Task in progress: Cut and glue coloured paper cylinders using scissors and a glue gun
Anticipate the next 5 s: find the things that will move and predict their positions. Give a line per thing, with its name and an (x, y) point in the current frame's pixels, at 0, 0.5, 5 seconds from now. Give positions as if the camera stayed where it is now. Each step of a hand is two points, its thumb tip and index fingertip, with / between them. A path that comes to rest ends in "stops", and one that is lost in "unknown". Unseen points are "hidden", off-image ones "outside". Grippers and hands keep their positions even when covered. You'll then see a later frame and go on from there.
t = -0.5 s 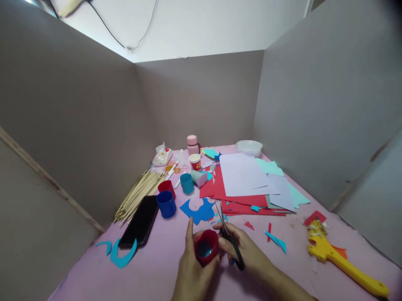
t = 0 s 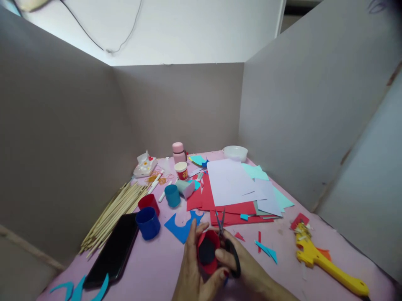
red paper cylinder: (209, 252) (207, 243) (187, 234)
black-handled scissors: (225, 243) (227, 248) (234, 239)
left hand: (218, 261)/(192, 221) (198, 242)/(202, 227) (178, 239)/(174, 238)
right hand: (217, 254)/(209, 233) (212, 263)/(214, 223) (225, 251)/(216, 231)

